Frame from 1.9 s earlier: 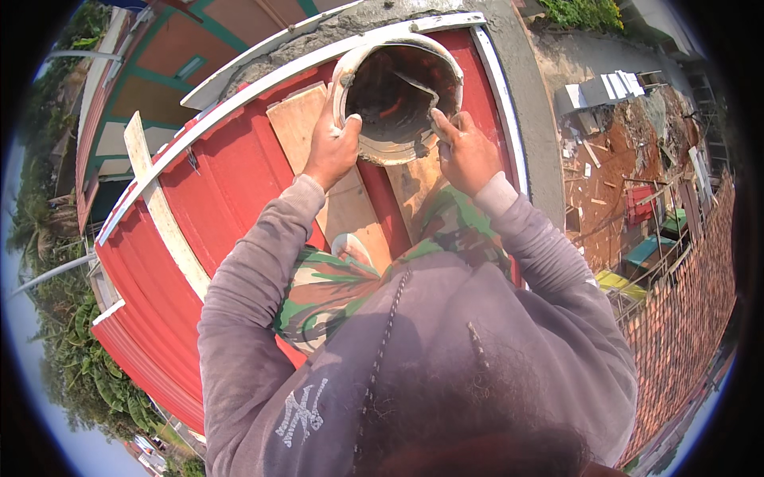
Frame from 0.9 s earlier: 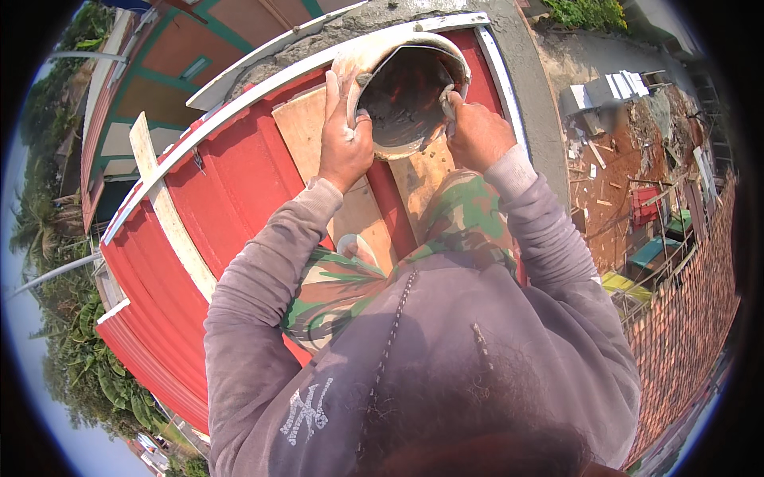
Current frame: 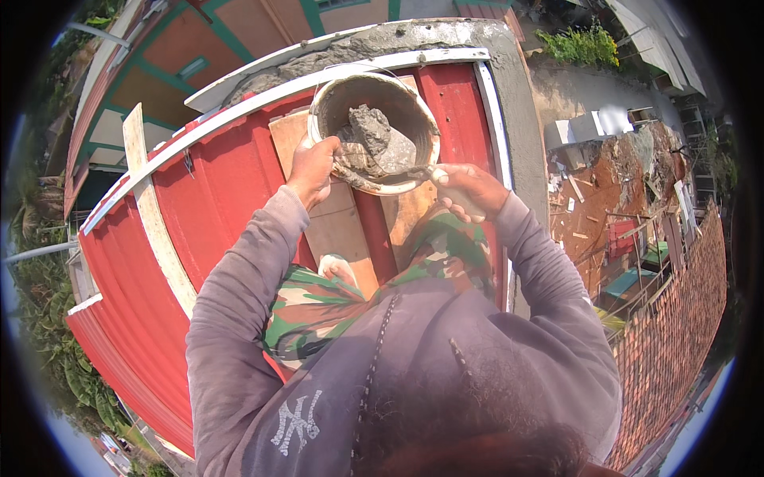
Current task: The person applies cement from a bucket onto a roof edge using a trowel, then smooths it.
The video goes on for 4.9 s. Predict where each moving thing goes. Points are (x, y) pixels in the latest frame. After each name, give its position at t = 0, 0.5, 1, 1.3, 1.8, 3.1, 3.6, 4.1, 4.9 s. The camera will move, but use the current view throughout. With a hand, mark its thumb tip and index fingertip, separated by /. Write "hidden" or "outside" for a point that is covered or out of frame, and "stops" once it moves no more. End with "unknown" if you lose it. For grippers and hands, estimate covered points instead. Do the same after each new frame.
cement-stained bucket: (374, 129) (328, 126) (333, 128) (335, 129) (340, 138) (350, 139) (348, 140) (346, 142) (338, 143)
metal trowel with pale handle: (394, 160) (436, 38) (397, 60) (463, 53) (479, 55) (444, 39) (415, 44) (451, 38) (402, 50)
left hand: (337, 145)/(336, 129) (298, 145)/(295, 128) (296, 148)/(294, 134) (300, 148)/(298, 132) (304, 155)/(304, 135) (317, 151)/(317, 132) (314, 154)/(314, 132) (312, 157)/(311, 137) (307, 158)/(306, 140)
right hand: (443, 177)/(428, 178) (468, 65)/(462, 46) (402, 74)/(414, 79) (468, 67)/(479, 70) (487, 64)/(495, 68) (451, 46)/(451, 61) (429, 50)/(441, 58) (452, 47)/(450, 59) (414, 64)/(427, 69)

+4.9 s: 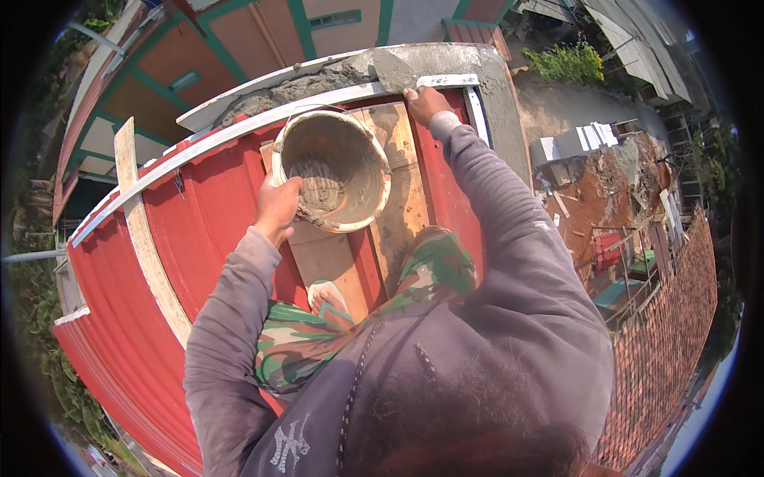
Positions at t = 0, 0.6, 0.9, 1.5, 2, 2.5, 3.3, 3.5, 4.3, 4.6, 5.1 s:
cement-stained bucket: (331, 171) (332, 170) (332, 169) (326, 168) (321, 177) (318, 180) (364, 160) (364, 159) (289, 184) (297, 194) (309, 225)
metal trowel with pale handle: (396, 76) (398, 71) (384, 85) (434, 69) (482, 67) (472, 64) (424, 148) (395, 171) (418, 166) (419, 169) (421, 182)
left hand: (300, 184)/(299, 167) (305, 182)/(302, 161) (302, 182)/(300, 163) (291, 187)/(293, 168) (288, 191)/(287, 176) (282, 194)/(283, 183) (333, 170)/(330, 150) (335, 172)/(331, 153) (266, 210)/(259, 190) (283, 237)/(277, 225) (298, 267)/(287, 254)
right hand: (407, 91)/(420, 95) (396, 93)/(408, 97) (384, 99)/(383, 113) (442, 82)/(450, 91) (481, 75)/(484, 87) (449, 72)/(449, 79) (428, 208)/(441, 187) (414, 219)/(420, 202) (389, 198)/(408, 195) (389, 201)/(405, 200) (407, 224)/(421, 221)

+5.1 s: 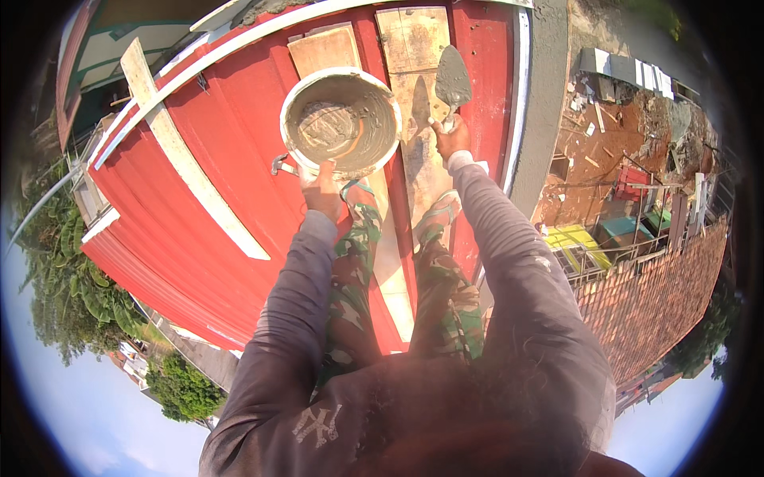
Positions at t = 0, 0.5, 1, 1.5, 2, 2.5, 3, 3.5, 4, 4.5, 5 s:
cement-stained bucket: (340, 123) (418, 207) (533, 326) (591, 398) (614, 433) (644, 406) (641, 435) (658, 449) (656, 457) (663, 453) (674, 432)
metal trowel with pale handle: (452, 83) (467, 296) (489, 368) (632, 395) (584, 409) (673, 383) (590, 384) (669, 413) (624, 419) (619, 433) (636, 438)
left hand: (329, 162)/(319, 148) (390, 262)/(358, 219) (411, 383)/(400, 329) (418, 444)/(414, 416) outside (495, 458)/(534, 467) (519, 464)/outside outside unknown
right hand: (433, 120)/(447, 118) (490, 330)/(472, 312) (504, 398)/(520, 380) (560, 412)/(579, 416) (588, 414)/(593, 406) (580, 414)/(605, 411) (555, 406)/(582, 392) (581, 430)/(609, 422) (577, 430)/(611, 409) (586, 457)/(599, 422) (597, 451)/(630, 432)

